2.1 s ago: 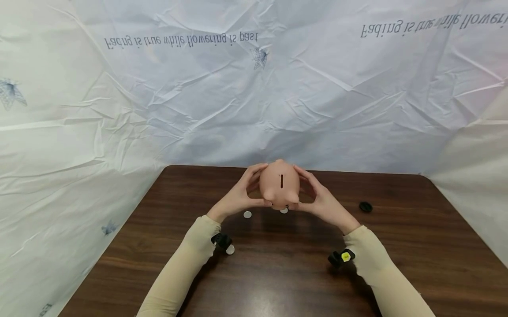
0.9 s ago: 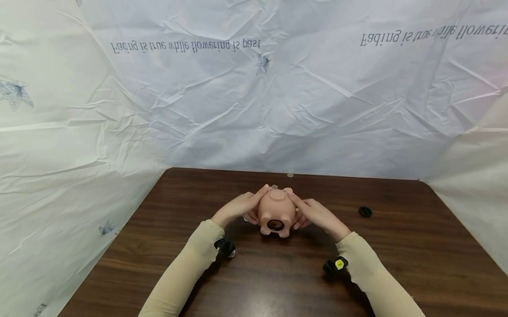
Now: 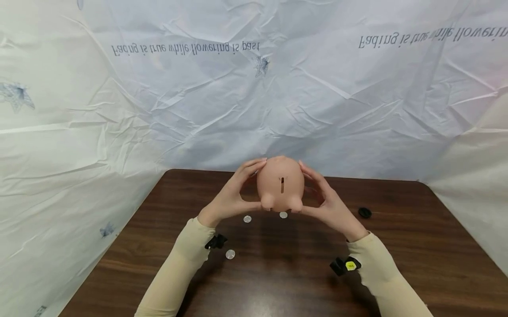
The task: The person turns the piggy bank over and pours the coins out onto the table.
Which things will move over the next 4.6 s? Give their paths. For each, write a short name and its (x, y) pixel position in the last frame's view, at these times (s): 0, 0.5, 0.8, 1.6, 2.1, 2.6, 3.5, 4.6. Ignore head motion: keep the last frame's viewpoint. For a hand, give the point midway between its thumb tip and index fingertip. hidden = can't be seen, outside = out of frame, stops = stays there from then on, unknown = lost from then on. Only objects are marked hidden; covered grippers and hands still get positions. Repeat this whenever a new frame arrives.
pink piggy bank: (280, 184) (280, 184) (279, 194) (279, 194) (279, 186) (278, 185) (277, 210) (281, 181)
left hand: (267, 187) (270, 183) (271, 183) (272, 183) (271, 181) (269, 181) (271, 200) (269, 187)
right hand: (301, 189) (297, 188) (295, 189) (294, 189) (297, 188) (295, 187) (291, 204) (301, 187)

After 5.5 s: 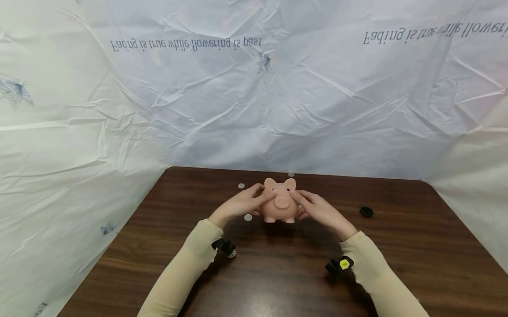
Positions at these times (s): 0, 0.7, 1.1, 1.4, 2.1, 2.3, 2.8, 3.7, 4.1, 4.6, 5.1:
pink piggy bank: (279, 201) (281, 180) (279, 184) (280, 207) (279, 213) (279, 211) (284, 194) (281, 212) (280, 207) (284, 190) (286, 192)
right hand: (294, 194) (301, 184) (296, 190) (294, 197) (287, 202) (289, 200) (296, 194) (290, 204) (292, 201) (297, 187) (302, 196)

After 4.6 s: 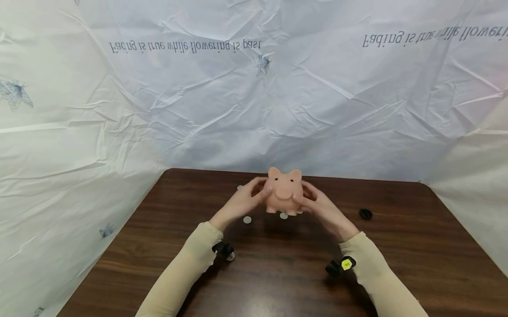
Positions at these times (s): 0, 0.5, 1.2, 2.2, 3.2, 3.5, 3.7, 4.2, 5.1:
pink piggy bank: (283, 192) (285, 194) (285, 222) (279, 217) (281, 200) (282, 201) (280, 211) (281, 211) (281, 200)
left hand: (273, 185) (271, 197) (269, 224) (272, 206) (272, 196) (273, 196) (273, 202) (274, 203) (271, 192)
right hand: (297, 189) (302, 198) (305, 232) (293, 210) (296, 201) (297, 198) (294, 206) (295, 206) (297, 196)

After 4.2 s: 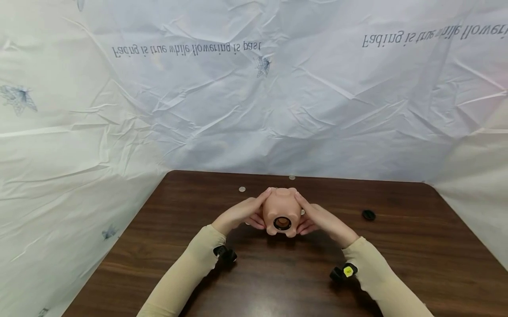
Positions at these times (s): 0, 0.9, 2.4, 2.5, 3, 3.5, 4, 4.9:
pink piggy bank: (282, 211) (282, 200) (281, 194) (281, 194) (282, 194) (282, 194) (281, 198) (282, 231)
left hand: (275, 203) (272, 192) (272, 195) (273, 194) (274, 191) (275, 187) (275, 192) (278, 224)
right hand: (296, 207) (298, 196) (299, 197) (299, 197) (299, 197) (299, 194) (298, 198) (297, 229)

